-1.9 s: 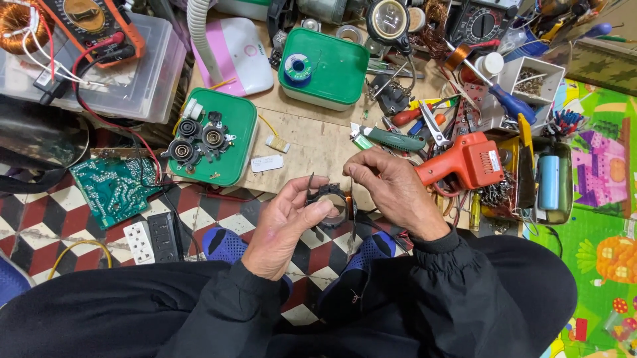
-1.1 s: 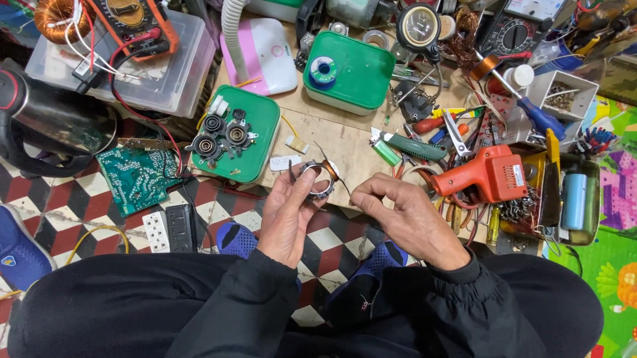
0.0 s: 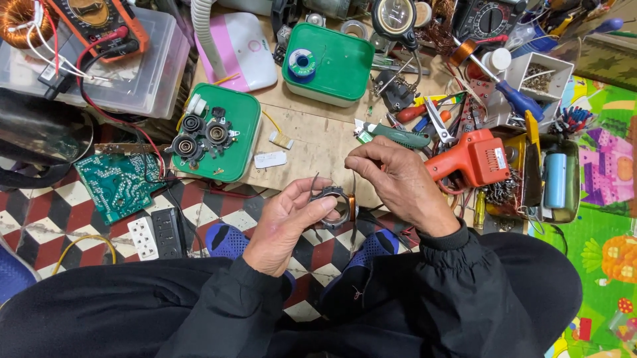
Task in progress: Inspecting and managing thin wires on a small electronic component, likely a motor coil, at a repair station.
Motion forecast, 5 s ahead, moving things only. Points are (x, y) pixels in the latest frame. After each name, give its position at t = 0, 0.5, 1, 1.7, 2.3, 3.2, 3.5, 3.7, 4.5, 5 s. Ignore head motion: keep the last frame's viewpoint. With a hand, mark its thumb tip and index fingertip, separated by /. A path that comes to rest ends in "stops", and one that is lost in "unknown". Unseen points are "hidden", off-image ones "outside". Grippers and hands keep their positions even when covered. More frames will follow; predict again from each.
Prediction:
black motor stator ring with copper winding: (333, 206) (313, 187) (297, 175) (328, 199) (330, 202) (291, 174) (297, 177) (310, 184) (329, 208) (319, 203)
left hand: (330, 202)/(326, 181) (306, 180)/(308, 168) (288, 169)/(288, 162) (329, 198)/(320, 177) (327, 198)/(324, 177) (282, 169)/(281, 162) (292, 174)/(285, 162) (313, 184)/(299, 164) (338, 209)/(326, 184) (326, 202)/(316, 180)
right hand: (351, 160)/(348, 167) (346, 192)/(345, 202) (339, 205)/(337, 218) (354, 158)/(349, 166) (349, 162)/(349, 170) (332, 195)/(328, 208) (335, 185)/(331, 194) (338, 175)/(336, 183) (347, 146)/(341, 147) (335, 167)/(350, 220)

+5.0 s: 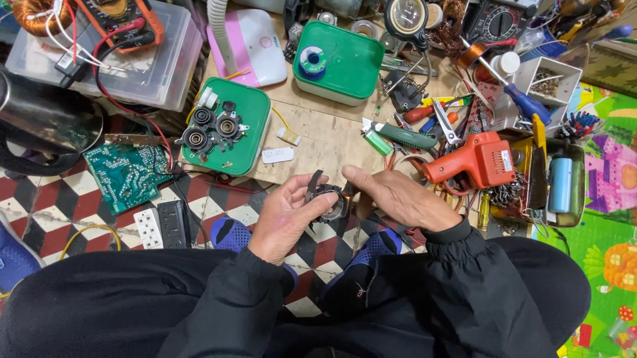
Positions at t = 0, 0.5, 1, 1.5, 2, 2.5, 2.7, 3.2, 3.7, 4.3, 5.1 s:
black motor stator ring with copper winding: (329, 202) (326, 202) (329, 208) (332, 210) (328, 200) (301, 176) (301, 175) (306, 178) (335, 200) (323, 190) (313, 182)
left hand: (337, 200)/(327, 179) (335, 201)/(324, 179) (332, 201)/(326, 183) (331, 202)/(327, 186) (323, 190)/(324, 180) (291, 167)/(294, 168) (290, 169)/(293, 167) (306, 177)/(293, 163) (337, 200)/(328, 179) (320, 182)/(320, 172) (313, 178)/(302, 165)
right hand: (348, 165)/(360, 220) (361, 213)/(380, 229) (359, 174)/(364, 184) (356, 169)/(362, 177) (352, 182)/(352, 197) (338, 202)/(335, 214) (344, 198)/(342, 209) (349, 184)/(341, 196) (358, 159)/(355, 167) (354, 184)/(349, 198) (347, 185)/(343, 196)

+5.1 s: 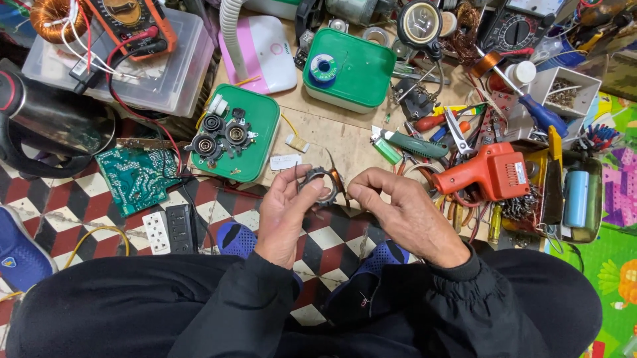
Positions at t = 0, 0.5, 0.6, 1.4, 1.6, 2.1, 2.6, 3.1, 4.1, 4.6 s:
black motor stator ring with copper winding: (320, 187) (342, 210) (341, 210) (308, 182) (311, 182) (335, 201) (337, 207) (322, 189) (308, 184) (307, 185)
left hand: (320, 183)/(309, 169) (343, 205)/(337, 185) (342, 205)/(336, 185) (301, 176)/(301, 172) (306, 178)/(302, 169) (340, 200)/(328, 175) (340, 204)/(335, 179) (313, 183)/(318, 178) (308, 175)/(306, 169) (309, 175)/(299, 168)
right hand: (354, 192)/(349, 202) (363, 165)/(365, 172) (363, 166)/(366, 174) (347, 206)/(351, 222) (351, 200)/(351, 216) (366, 178)/(365, 191) (364, 163)/(364, 175) (351, 187)/(355, 202) (347, 189)/(345, 204) (347, 192)/(345, 205)

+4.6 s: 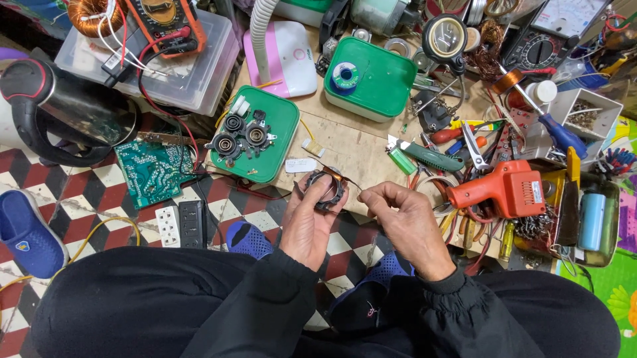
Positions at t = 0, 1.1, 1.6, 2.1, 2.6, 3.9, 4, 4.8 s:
black motor stator ring with copper winding: (323, 189) (348, 210) (356, 222) (360, 227) (360, 226) (331, 195) stops
left hand: (326, 178)/(316, 171) (361, 206)/(348, 190) (364, 216)/(356, 202) (365, 222)/(362, 208) (365, 221)/(362, 206) (330, 181)/(334, 182) (330, 183)/(334, 184) (327, 183)/(321, 180)
right hand: (363, 198)/(361, 210) (374, 186)/(374, 195) (373, 181)/(375, 187) (375, 177)/(375, 183) (372, 186)/(376, 196) (368, 206)/(371, 221) stops

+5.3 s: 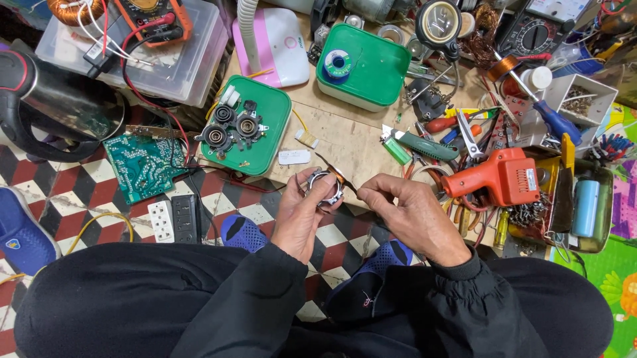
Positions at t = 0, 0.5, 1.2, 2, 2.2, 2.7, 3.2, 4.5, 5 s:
black motor stator ring with copper winding: (323, 188) (343, 201) (353, 213) (350, 216) (349, 217) (350, 222) (352, 224) (340, 198) (324, 188)
left hand: (331, 177)/(319, 170) (355, 194)/(343, 181) (363, 208)/(356, 196) (363, 211)/(352, 198) (366, 214)/(351, 198) (371, 225)/(356, 204) (370, 228)/(357, 207) (353, 194)/(345, 176) (333, 171)/(329, 174)
right hand: (366, 197)/(363, 207) (367, 188)/(365, 198) (367, 182)/(364, 184) (364, 189)/(360, 191) (362, 192)/(359, 196) (365, 186)/(360, 181) (362, 183)/(356, 170) (363, 189)/(360, 182) (361, 189)/(350, 190)

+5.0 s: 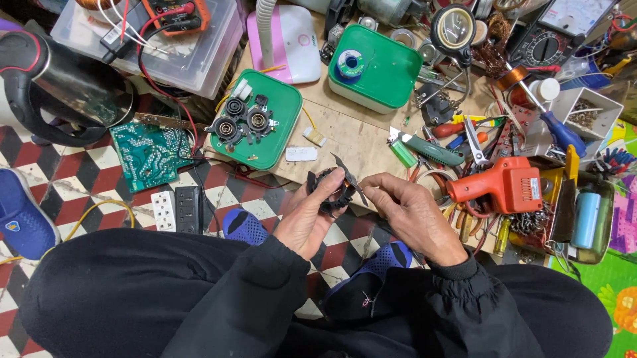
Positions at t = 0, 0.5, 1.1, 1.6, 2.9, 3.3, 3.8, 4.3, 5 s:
black motor stator ring with copper winding: (332, 189) (328, 185) (328, 183) (332, 186) (325, 167) (326, 169) stops
left hand: (343, 172)/(338, 176) (328, 162)/(324, 168) (319, 163)/(322, 160) (324, 168)/(324, 158) (299, 165)/(322, 166) (302, 167)/(334, 159) (304, 168)/(338, 160) (305, 168)/(340, 152) (307, 169)/(332, 166)
right hand: (369, 192)/(358, 192) (366, 200)/(351, 182) (348, 201)/(349, 181) (341, 190)/(344, 184) (326, 216)/(331, 189) (326, 214)/(325, 199) (327, 222)/(319, 200) stops

